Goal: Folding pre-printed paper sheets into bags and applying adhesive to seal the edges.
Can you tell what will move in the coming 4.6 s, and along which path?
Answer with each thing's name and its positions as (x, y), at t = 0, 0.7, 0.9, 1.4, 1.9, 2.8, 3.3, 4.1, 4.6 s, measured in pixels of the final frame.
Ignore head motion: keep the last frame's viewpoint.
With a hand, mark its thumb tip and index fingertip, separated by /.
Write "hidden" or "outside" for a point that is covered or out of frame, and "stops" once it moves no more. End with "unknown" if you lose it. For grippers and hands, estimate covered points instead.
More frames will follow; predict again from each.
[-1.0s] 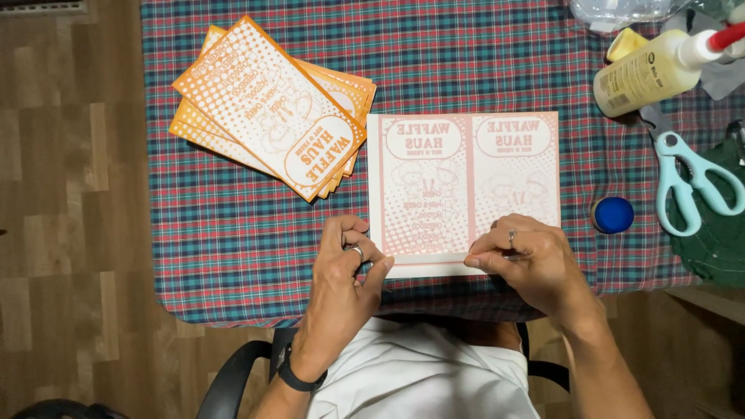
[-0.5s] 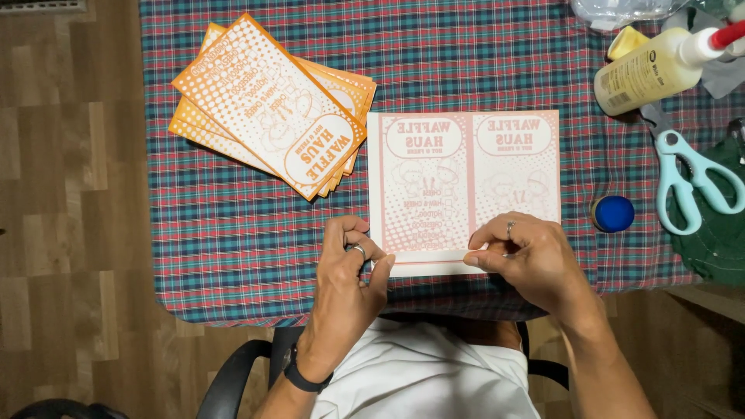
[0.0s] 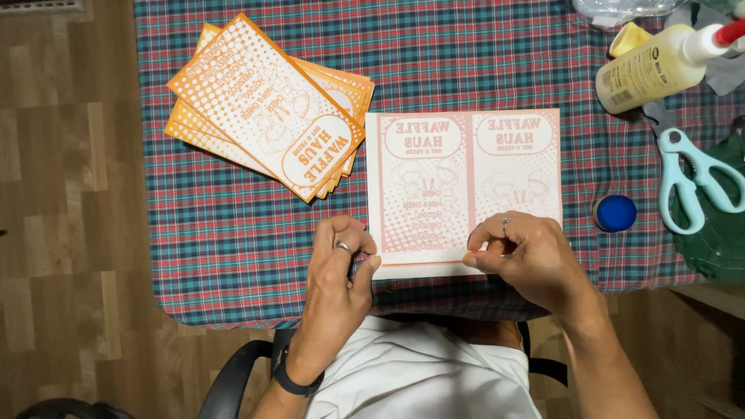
small round blue-lidded jar: (615, 213) (615, 213) (615, 213) (615, 213) (615, 213) (544, 245) (514, 265) (537, 262) (484, 262)
left hand: (369, 251)/(371, 253) (413, 289)/(433, 265) (421, 296)/(448, 262) (432, 304)/(465, 260) (437, 302)/(466, 259) (454, 292)/(467, 256) (451, 299)/(466, 258) (452, 302)/(462, 257) (455, 312)/(433, 245)
right hand: (467, 259)/(473, 256) (471, 258)/(484, 259) (498, 259)/(503, 258) (499, 256)/(504, 251) (520, 256)/(529, 250) (525, 259)/(544, 242) (501, 278)/(505, 260) (521, 276)/(531, 256) (470, 285)/(499, 232)

